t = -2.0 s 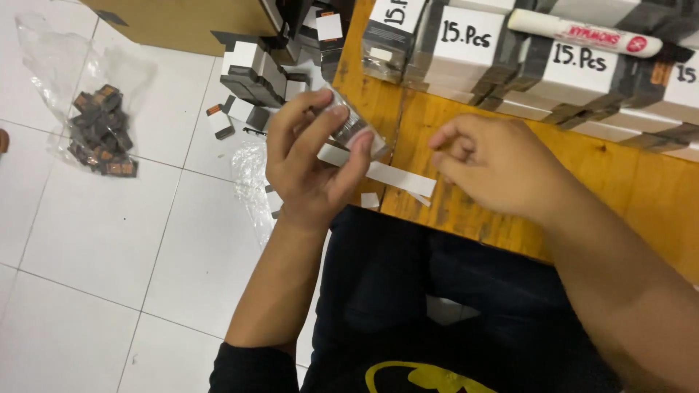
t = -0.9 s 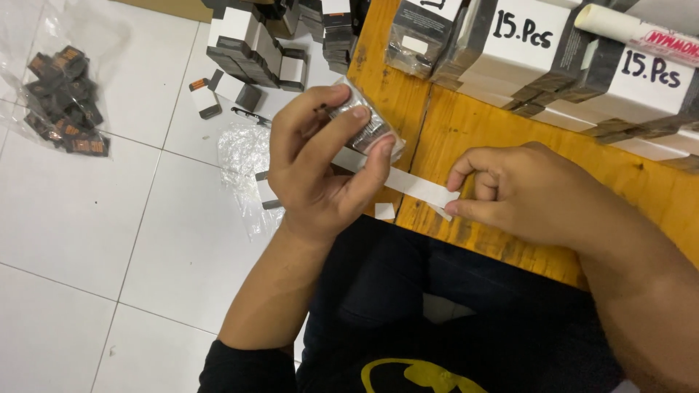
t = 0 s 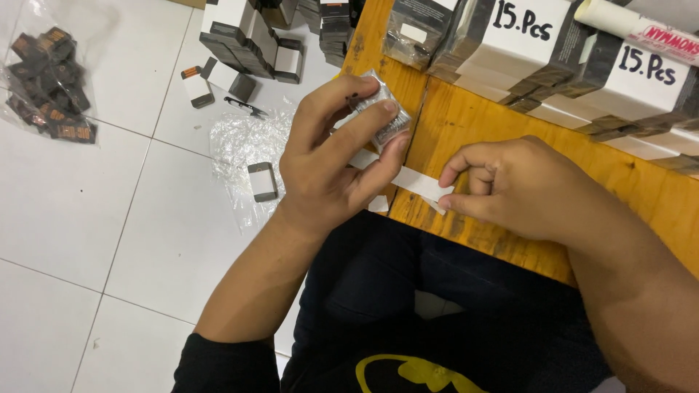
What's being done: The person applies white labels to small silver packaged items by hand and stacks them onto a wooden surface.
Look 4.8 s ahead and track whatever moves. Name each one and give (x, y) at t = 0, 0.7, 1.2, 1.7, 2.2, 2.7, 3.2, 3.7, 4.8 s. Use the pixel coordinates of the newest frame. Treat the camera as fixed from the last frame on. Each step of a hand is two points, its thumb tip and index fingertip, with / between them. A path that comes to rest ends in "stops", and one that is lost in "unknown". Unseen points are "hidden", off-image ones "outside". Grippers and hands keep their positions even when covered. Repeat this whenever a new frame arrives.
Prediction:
plastic-wrapped pack marked 15 Pcs: (378, 114) (385, 117) (399, 130) (399, 130) (405, 131) stops
left hand: (401, 130)/(389, 108) (406, 134)/(395, 112) (419, 152)/(419, 133) (418, 152)/(418, 133) (421, 155)/(421, 136) (423, 154)/(422, 136) stops
right hand: (443, 207)/(444, 197) (444, 207)/(443, 194) (443, 205)/(442, 195) (458, 190)/(463, 178) (539, 110)/(484, 164) (553, 101)/(470, 151) (594, 86)/(479, 147) (588, 82)/(466, 142) (559, 110)/(435, 117)

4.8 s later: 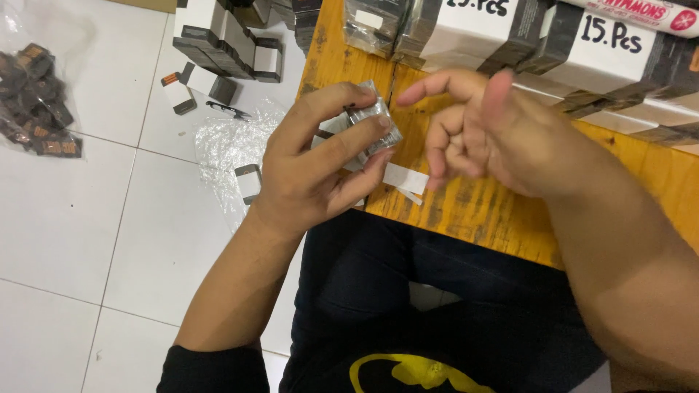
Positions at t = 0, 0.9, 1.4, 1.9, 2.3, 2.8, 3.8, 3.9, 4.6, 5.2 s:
right hand: (505, 86)/(397, 105) (449, 170)/(429, 136) (447, 167)/(431, 132) (447, 168)/(428, 133) (419, 201)/(402, 170) (448, 170)/(425, 138) (447, 167)/(422, 134) (444, 172)/(419, 140) (426, 183)/(441, 182) (445, 174)/(438, 185)

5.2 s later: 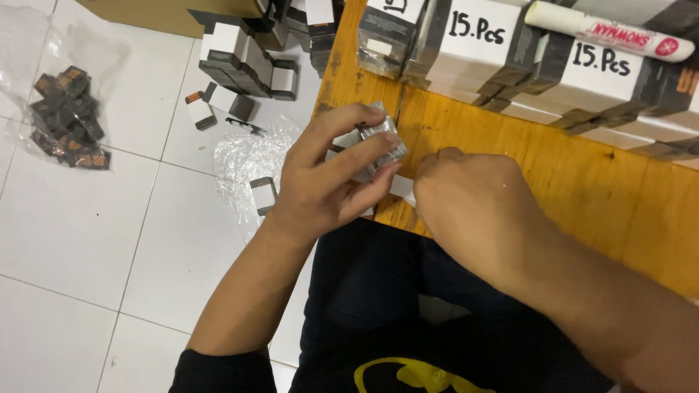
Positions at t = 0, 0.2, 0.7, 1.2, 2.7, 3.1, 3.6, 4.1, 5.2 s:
plastic-wrapped pack marked 15 Pcs: (378, 140) (377, 141) (378, 140) (372, 144) (365, 143) (367, 143) (367, 142) (369, 141) (383, 161)
small white sticker label: hidden hidden hidden hidden hidden hidden (422, 196) (422, 193) (473, 182)
left hand: (394, 158)/(390, 140) (393, 161)/(390, 143) (396, 161)/(393, 142) (391, 160)/(390, 143) (389, 161)/(385, 143) (389, 161)/(385, 142) (389, 160)/(386, 140) (388, 161)/(387, 141) (403, 178)/(398, 159)
right hand: (450, 187)/(443, 198) (421, 191)/(444, 190) (442, 202)/(447, 194) (438, 192)/(454, 203) (434, 196)/(446, 205) (433, 191)/(447, 197) (433, 197)/(443, 198) (430, 196)/(435, 199) (475, 183)/(473, 190)

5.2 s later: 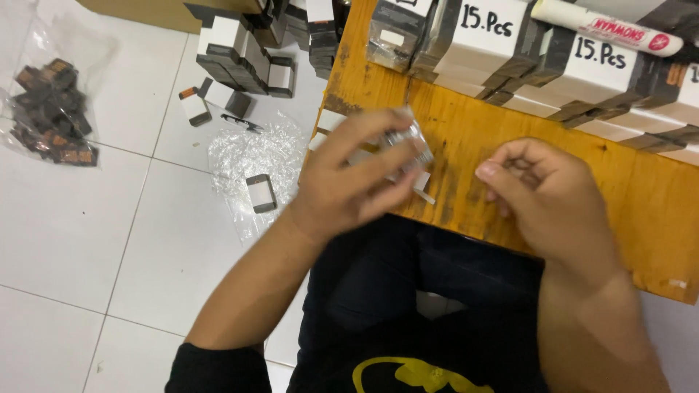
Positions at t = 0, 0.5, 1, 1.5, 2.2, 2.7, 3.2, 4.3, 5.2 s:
plastic-wrapped pack marked 15 Pcs: (402, 146) (541, 193) (555, 189) (554, 188) (558, 193) (543, 190) (536, 197) (529, 168) (532, 164)
small white sticker label: (483, 170) (578, 182) (568, 177) (559, 176) (541, 178) (543, 176) (546, 173) hidden hidden
left hand: (420, 164)/(419, 143) (565, 212)/(578, 197) (577, 211)/(590, 193) (578, 210)/(595, 189) (575, 214)/(601, 191) (559, 224)/(578, 187) (564, 221)/(561, 160) (527, 164)/(520, 129) (526, 170)/(516, 133)
right hand: (485, 171)/(482, 178) (586, 175)/(590, 181) (570, 173)/(577, 180) (558, 173)/(574, 180) (551, 174)/(552, 177) (550, 186)/(560, 155) (508, 217)/(556, 167) (535, 210)/(572, 161) (546, 202)/(562, 166)

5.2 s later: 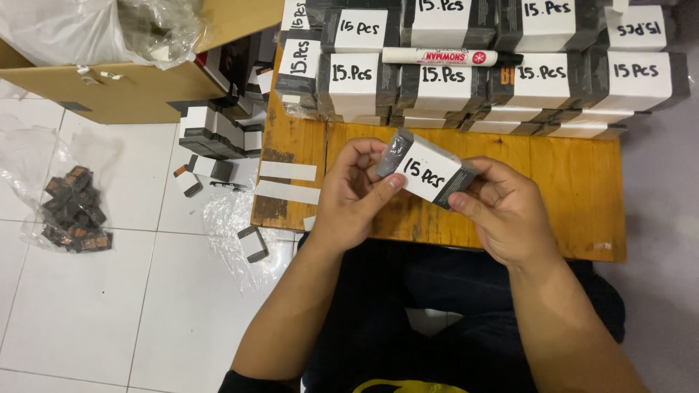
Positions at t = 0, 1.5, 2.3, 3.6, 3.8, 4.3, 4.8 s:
plastic-wrapped pack marked 15 Pcs: (427, 170) (429, 170) (269, 25) (357, 26) stops
plastic-wrapped pack marked 15 Pcs: (298, 67) (298, 67) (298, 67) (296, 73) (291, 80) (284, 92) (332, 172)
small white sealing sticker: (291, 98) (291, 98) (291, 98) (292, 103) (290, 112) (291, 122) (336, 138)
left hand: (401, 177)/(390, 150) (429, 221)/(394, 155) (255, 54)/(248, 28) (308, 118)/(295, 73) (311, 125)/(287, 83) (286, 136)/(281, 99) (336, 195)/(331, 159)
right hand: (447, 199)/(453, 167) (448, 200)/(463, 150) (455, 193)/(453, 159) (450, 199)/(446, 168) (450, 199)/(445, 168) (446, 203)/(441, 169) (424, 218)/(435, 180)

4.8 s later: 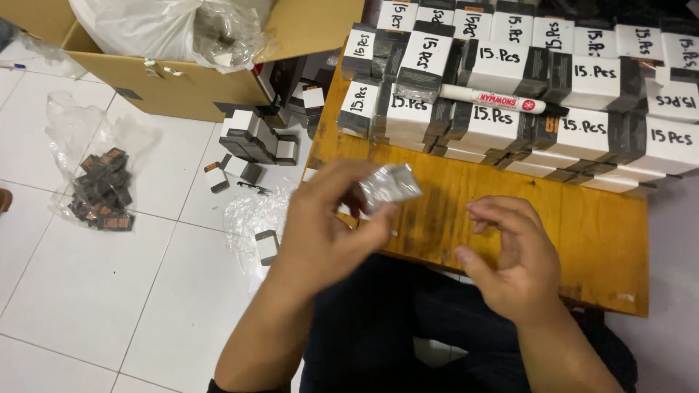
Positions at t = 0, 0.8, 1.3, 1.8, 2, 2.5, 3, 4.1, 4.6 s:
plastic-wrapped pack marked 15 Pcs: (384, 188) (470, 214) (482, 228) (480, 232) (482, 227) stops
small white sealing sticker: (383, 159) (469, 198) (470, 213) (476, 219) (485, 208) (484, 213) (482, 211) (483, 209) (496, 206)
left hand: (390, 209)/(389, 176) (456, 224)/(459, 195) (467, 238)/(466, 211) (466, 239)/(470, 217) (465, 232)/(467, 203) (463, 235)/(474, 212) (462, 238)/(471, 219) (470, 237)/(476, 215) (467, 235)/(470, 213)
right hand: (459, 244)/(475, 210) (501, 218)/(492, 196) (484, 215)/(474, 210) (486, 216)/(476, 223) (486, 197)/(477, 215) (483, 205)/(478, 216) (473, 197)/(477, 218) (493, 219)/(474, 203) (504, 206)/(500, 201)

